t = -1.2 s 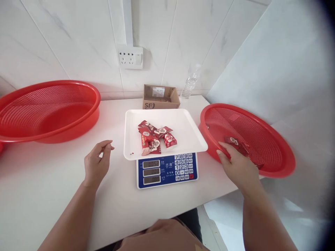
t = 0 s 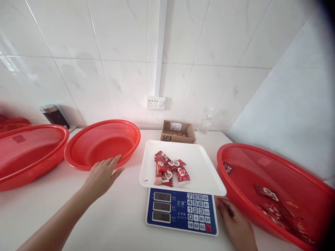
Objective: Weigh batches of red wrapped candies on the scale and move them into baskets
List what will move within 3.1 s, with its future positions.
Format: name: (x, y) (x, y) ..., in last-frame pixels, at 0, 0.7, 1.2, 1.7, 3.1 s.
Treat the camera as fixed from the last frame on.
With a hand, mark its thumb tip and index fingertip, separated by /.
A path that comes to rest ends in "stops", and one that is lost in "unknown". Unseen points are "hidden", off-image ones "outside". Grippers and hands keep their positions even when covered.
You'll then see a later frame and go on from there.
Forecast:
bunch of dark red wrapped candies: (170, 169) (170, 169) (175, 168) (176, 168) (178, 172)
left hand: (121, 167)/(120, 156) (172, 182)/(172, 157) (176, 169)/(169, 160) (172, 149)/(162, 155) (193, 173)/(183, 160)

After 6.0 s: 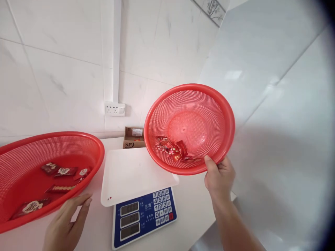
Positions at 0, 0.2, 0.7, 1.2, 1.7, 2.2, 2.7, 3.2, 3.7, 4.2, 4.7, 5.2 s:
red plastic basket: (189, 129) (166, 129) (177, 122) (216, 168) (207, 175) stops
bunch of red and gold wrapped candies: hidden hidden (135, 178) (135, 178) (135, 178) (135, 178) (135, 178) (134, 190) (106, 239) outside (102, 247) outside
left hand: (88, 203)/(89, 197) (88, 203)/(89, 198) (89, 203)/(91, 197) (102, 206)/(102, 188) (107, 209)/(107, 184) (110, 204)/(110, 182) (122, 194)/(118, 175) (124, 193)/(119, 179) (117, 218)/(118, 212) (111, 224)/(110, 223) (113, 220)/(116, 218) outside/(121, 247)
right hand: (205, 155)/(206, 158) (184, 159)/(189, 167) (197, 160)/(203, 172) (226, 187)/(230, 189) (197, 195)/(193, 201) (160, 178)/(158, 171) (157, 176)/(155, 169) (153, 183)/(151, 179) (116, 239)/(113, 229) (130, 184)/(126, 179) (132, 181)/(129, 177) outside

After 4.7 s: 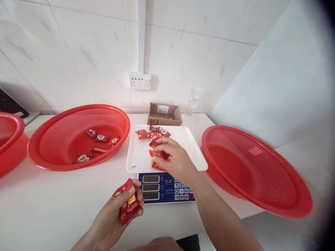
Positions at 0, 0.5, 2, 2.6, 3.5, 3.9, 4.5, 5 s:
bunch of red and white patterned candies: (154, 133) (154, 133) (154, 133) (154, 133) (154, 133) (154, 133) (147, 139) (156, 144)
bunch of red and gold wrapped candies: (127, 201) (130, 218) (134, 242) (138, 243) (145, 244) (138, 238) (135, 227) (141, 227)
left hand: (135, 187)/(138, 184) (135, 212)/(142, 207) outside/(132, 233) outside/(138, 232) (139, 250)/(147, 236) (130, 250)/(140, 235) outside/(137, 238) (134, 246)/(144, 232)
right hand: (154, 157)/(151, 153) (139, 238)/(132, 218) (163, 245)/outside (173, 155)/(167, 152) (169, 185)/(161, 181) (157, 154)/(153, 144) (140, 148)/(136, 135) (154, 135)/(151, 128)

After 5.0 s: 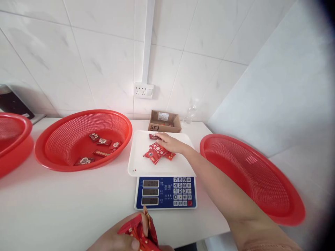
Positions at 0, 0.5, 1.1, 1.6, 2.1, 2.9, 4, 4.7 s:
bunch of red and gold wrapped candies: (140, 231) (142, 231) (140, 227) (142, 229) (145, 233) (147, 245) (148, 234) (149, 235)
small orange-red wrapped candy: (170, 155) hidden hidden (170, 168) (169, 166) (167, 169) (168, 176) hidden
left hand: (135, 247)/(145, 234) (136, 245)/(144, 233) (136, 243)/(143, 233) (137, 244)/(145, 232) (141, 246)/(148, 235) (141, 250)/(148, 238) (144, 236)/(151, 225) (148, 239)/(150, 236)
right hand: (156, 140)/(152, 134) (166, 154)/(159, 148) (153, 171)/(150, 169) (166, 162)/(162, 152) (174, 172)/(169, 167) (170, 174)/(164, 168) (174, 174)/(171, 177) (165, 169)/(160, 166)

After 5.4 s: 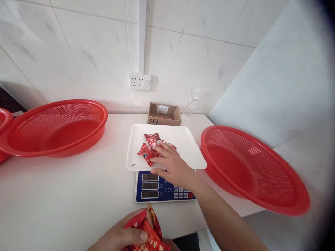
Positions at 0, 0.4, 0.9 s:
left hand: (146, 237)/(148, 231) (146, 230)/(147, 230) (151, 225)/(154, 225)
right hand: (149, 171)/(148, 161) (177, 184)/(169, 172) outside

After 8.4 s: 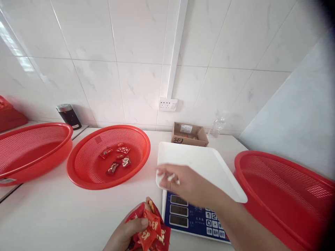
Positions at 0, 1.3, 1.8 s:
bunch of red and gold wrapped candies: (150, 227) (166, 209) (157, 216)
left hand: (149, 217)/(149, 227) (170, 191)/(167, 188) (166, 194)/(162, 185)
right hand: (158, 179)/(150, 170) (180, 209)/(172, 195) (194, 185)/(188, 175)

